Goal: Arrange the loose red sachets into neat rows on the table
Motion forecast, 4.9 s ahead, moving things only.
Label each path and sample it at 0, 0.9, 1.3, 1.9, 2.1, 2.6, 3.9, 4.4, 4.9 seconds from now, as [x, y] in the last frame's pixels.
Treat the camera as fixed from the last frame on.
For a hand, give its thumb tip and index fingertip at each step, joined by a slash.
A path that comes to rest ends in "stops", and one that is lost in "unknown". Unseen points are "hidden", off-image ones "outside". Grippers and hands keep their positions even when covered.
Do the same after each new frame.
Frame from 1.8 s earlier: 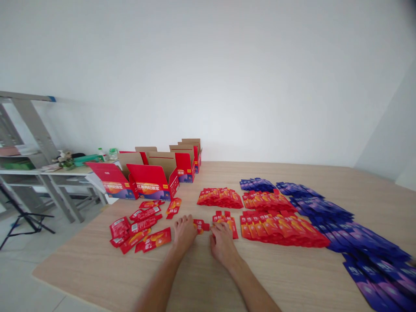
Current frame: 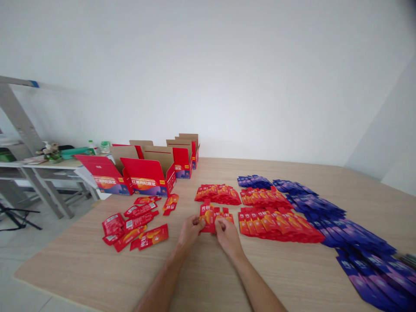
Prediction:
red sachet: [155, 237] [155, 237] [155, 237] [155, 237] [155, 237] [162, 234] [200, 216] [208, 218] [204, 222]
left hand: [207, 220]/[206, 222] [212, 228]/[213, 224] [215, 234]/[218, 223] [215, 236]/[216, 220] [201, 227]/[201, 216] [186, 231]/[180, 228] [201, 219]/[199, 214] [205, 222]/[201, 212] [198, 226]/[201, 218]
right hand: [218, 221]/[216, 224] [225, 235]/[217, 224] [229, 238]/[220, 227] [226, 237]/[220, 219] [221, 233]/[216, 220] [210, 237]/[203, 229] [207, 230]/[207, 226] [210, 226]/[210, 225] [219, 237]/[219, 220]

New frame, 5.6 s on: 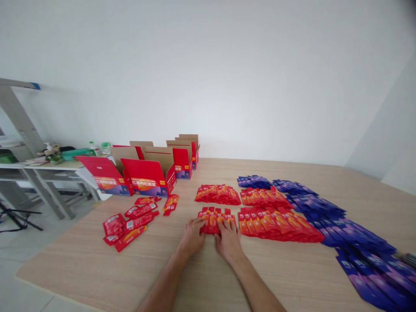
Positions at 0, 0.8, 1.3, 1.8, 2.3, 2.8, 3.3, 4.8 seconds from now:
red sachet: [171, 204] [170, 203] [179, 213] [183, 217] [203, 221] [211, 214] [212, 214] [195, 219]
left hand: [201, 234]/[209, 222] [181, 215]/[178, 205] [176, 215]/[176, 217] [181, 222]/[179, 214] [191, 218]/[198, 215] [204, 216]/[203, 220] [211, 221]/[206, 216] [192, 222]/[194, 219]
right hand: [218, 235]/[217, 222] [192, 226]/[189, 215] [189, 228]/[184, 221] [198, 230]/[191, 226] [206, 224]/[205, 218] [219, 219]/[218, 222] [215, 220]/[216, 226] [212, 235]/[211, 223]

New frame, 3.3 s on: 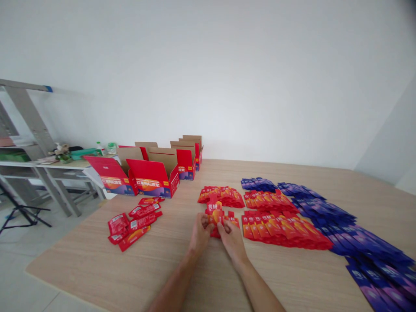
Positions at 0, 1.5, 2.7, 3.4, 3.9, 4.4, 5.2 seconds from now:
red sachet: [215, 217] [198, 221] stops
red sachet: hidden hidden [148, 219] [168, 218] [201, 221] [211, 223] [229, 222]
left hand: [214, 223]/[209, 218] [195, 224]/[197, 221] [158, 227]/[157, 214] [166, 222]/[170, 218] [198, 214]/[199, 218] [206, 218]/[205, 215] [227, 236]/[229, 224]
right hand: [218, 223]/[219, 229] [215, 238]/[214, 225] [179, 238]/[178, 228] [188, 237]/[184, 229] [211, 226]/[209, 219] [213, 238]/[217, 218] [236, 235]/[232, 227]

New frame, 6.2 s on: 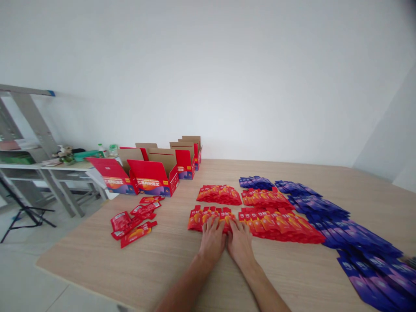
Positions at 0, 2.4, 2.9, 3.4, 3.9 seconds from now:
red sachet: [136, 234] [209, 231] [214, 222] [213, 231] [217, 239]
left hand: [223, 234]/[225, 222] [209, 210]/[206, 215] unknown
right hand: [232, 232]/[229, 220] [216, 228]/[216, 232] [220, 220]/[218, 224] [223, 214]/[221, 214] [222, 217]/[221, 223]

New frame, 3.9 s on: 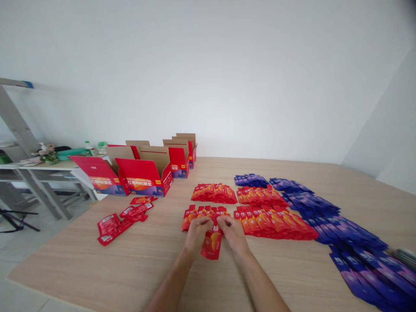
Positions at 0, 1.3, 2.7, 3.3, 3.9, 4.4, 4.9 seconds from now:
red sachet: [213, 239] [211, 231] [215, 219] [211, 219] hidden hidden hidden
red sachet: hidden hidden hidden hidden hidden [130, 220] [146, 234]
red sachet: hidden hidden hidden [140, 209] [140, 209] [140, 210] [151, 220]
left hand: [214, 222]/[213, 226] [211, 212]/[209, 215] [211, 230]/[213, 219] [206, 228]/[210, 217] [155, 221]/[157, 208] [146, 220]/[145, 211] [164, 231]/[162, 231]
right hand: [217, 217]/[216, 224] [216, 224]/[217, 228] [222, 231]/[217, 222] [215, 227]/[212, 220] [170, 227]/[165, 221] [165, 231]/[162, 226] [174, 237]/[169, 232]

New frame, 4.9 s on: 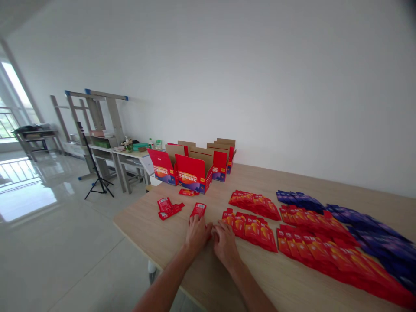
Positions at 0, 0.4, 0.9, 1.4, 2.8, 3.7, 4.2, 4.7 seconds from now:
red sachet: [194, 222] [208, 222] [238, 244] [252, 250] [254, 249] [244, 225] stops
left hand: [209, 224]/[206, 224] [210, 234]/[212, 217] [242, 221]/[241, 222] unknown
right hand: [218, 233]/[213, 227] [230, 236]/[224, 229] [248, 229]/[242, 227] [254, 230]/[252, 231] [259, 230]/[256, 238] [258, 240]/[255, 229] stops

